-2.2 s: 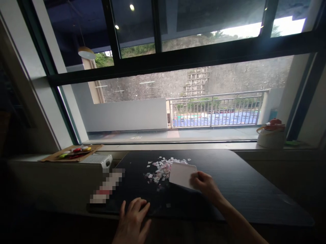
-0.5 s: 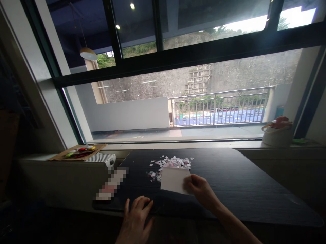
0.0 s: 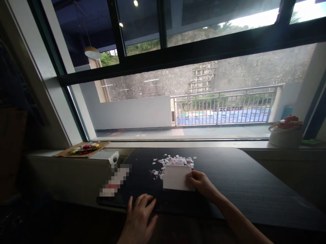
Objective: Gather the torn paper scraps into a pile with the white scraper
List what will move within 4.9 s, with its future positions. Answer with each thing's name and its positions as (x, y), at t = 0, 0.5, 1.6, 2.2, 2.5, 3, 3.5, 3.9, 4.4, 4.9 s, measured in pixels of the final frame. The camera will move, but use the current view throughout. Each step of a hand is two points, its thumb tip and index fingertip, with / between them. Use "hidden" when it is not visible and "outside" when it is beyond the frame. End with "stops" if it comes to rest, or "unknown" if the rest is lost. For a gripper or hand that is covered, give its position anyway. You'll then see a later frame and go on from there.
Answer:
white plastic scraper: (178, 178) (179, 184) (182, 194) (186, 196) (190, 193) (184, 195) (184, 195) (187, 196) (182, 193) (180, 196)
right hand: (185, 177)/(186, 180) (186, 182)/(186, 184) (191, 192)/(189, 194) (195, 195)/(192, 196) (200, 194)/(200, 197) (194, 196)/(194, 198) (194, 195)/(194, 198) (197, 197)/(198, 200) (192, 196)/(194, 199) (189, 195)/(196, 202)

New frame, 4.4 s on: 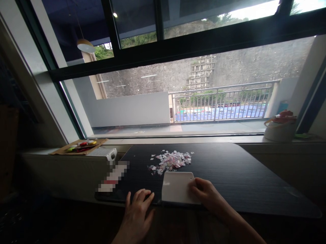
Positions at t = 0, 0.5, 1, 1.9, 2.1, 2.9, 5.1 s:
white plastic scraper: (180, 187) (177, 190) (185, 179) (184, 179) (185, 179) (184, 178) (191, 170)
left hand: (147, 210)/(155, 196) (149, 208)/(155, 196) (156, 209)/(163, 205) (152, 209)/(155, 213) (152, 227)/(161, 228) (162, 228)/(161, 234) outside/(176, 242)
right hand: (189, 189)/(191, 192) (187, 189)/(193, 195) (194, 181)/(193, 185) (196, 182)/(193, 185) (195, 182)/(193, 185) (196, 181)/(194, 184) (201, 173)/(198, 177)

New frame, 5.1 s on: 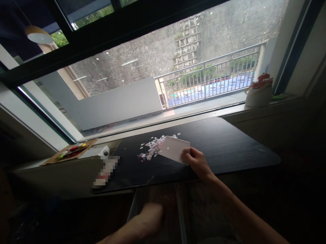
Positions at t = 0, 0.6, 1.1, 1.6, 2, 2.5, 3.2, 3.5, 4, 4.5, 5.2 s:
white plastic scraper: (175, 150) (175, 151) (175, 151) (175, 151) (174, 151) (174, 152) (168, 151) (170, 151) (172, 150) (173, 164) (170, 151)
single paper scrap: hidden hidden (159, 203) (177, 203) hidden hidden hidden hidden hidden hidden hidden
left hand: (173, 217)/(171, 208) (157, 200)/(161, 200) (160, 203)/(165, 199) (176, 199)/(182, 196) (188, 199)/(194, 193) (157, 207)/(158, 211) (137, 167)/(140, 161) (130, 163)/(131, 157) (135, 165)/(137, 161) (140, 167)/(142, 168) (140, 167)/(142, 167)
right hand: (183, 151)/(182, 155) (183, 151)/(182, 155) (183, 151)/(182, 155) (183, 151)/(183, 155) (184, 152)/(183, 155) (183, 151)/(182, 155) (175, 151)/(175, 153) (175, 150)/(175, 152) (178, 150)/(180, 153) (180, 161)/(180, 163) unknown

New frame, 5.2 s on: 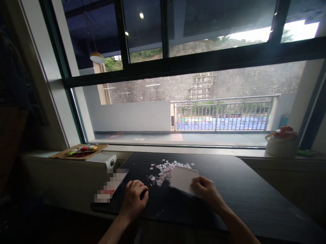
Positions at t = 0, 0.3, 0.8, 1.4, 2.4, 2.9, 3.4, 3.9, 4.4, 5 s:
white plastic scraper: (183, 182) (183, 175) (189, 182) (192, 181) (197, 179) (196, 180) (196, 180) (196, 180) (195, 180) (197, 184)
left hand: (147, 191)/(148, 191) (147, 191)/(148, 192) (146, 191)/(148, 191) (156, 190)/(160, 187) (173, 187)/(173, 189) (172, 182)/(172, 180) (177, 188)/(178, 188) (176, 188)/(176, 191) (169, 181)/(170, 185) (169, 182)/(170, 184)

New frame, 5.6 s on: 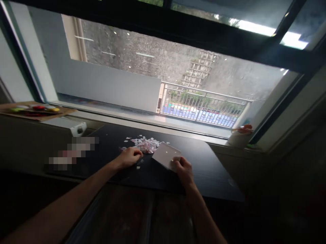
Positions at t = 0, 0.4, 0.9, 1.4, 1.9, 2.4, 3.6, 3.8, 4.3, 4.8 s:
white plastic scraper: (167, 157) (164, 155) (169, 154) (158, 159) (180, 160) (188, 161) (185, 178) (182, 167) (154, 161) (147, 162)
left hand: (141, 156)/(143, 158) (143, 153)/(141, 158) (136, 152)/(136, 155) (115, 161)/(118, 158) (116, 162)/(119, 158) (116, 163)/(119, 159) (116, 164)/(118, 158) (116, 164)/(119, 158) stops
right hand: (175, 159)/(172, 160) (174, 159)/(172, 160) (175, 158)/(172, 159) (167, 162)/(166, 165) (187, 164)/(186, 167) (197, 164)/(195, 166) (195, 178)/(194, 177) (191, 170)/(189, 169) (162, 160)/(161, 160) (155, 163)/(154, 163)

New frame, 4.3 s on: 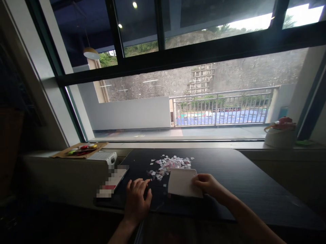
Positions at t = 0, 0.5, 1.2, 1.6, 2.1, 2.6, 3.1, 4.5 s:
white plastic scraper: (184, 182) (177, 184) (185, 189) (181, 191) (179, 194) (178, 191) (186, 185) (180, 180)
left hand: (148, 189)/(150, 181) (148, 189)/(151, 182) (148, 190)/(151, 181) (148, 189)/(151, 181) (148, 190)/(151, 181) (148, 189)/(151, 181) (151, 183)/(154, 178) (156, 189)/(160, 187)
right hand: (192, 181)/(190, 181) (185, 184)/(184, 184) (193, 189)/(191, 190) (188, 190)/(187, 190) (186, 193)/(185, 192) (185, 192)/(184, 191) (193, 186)/(192, 186) (191, 182)/(189, 184)

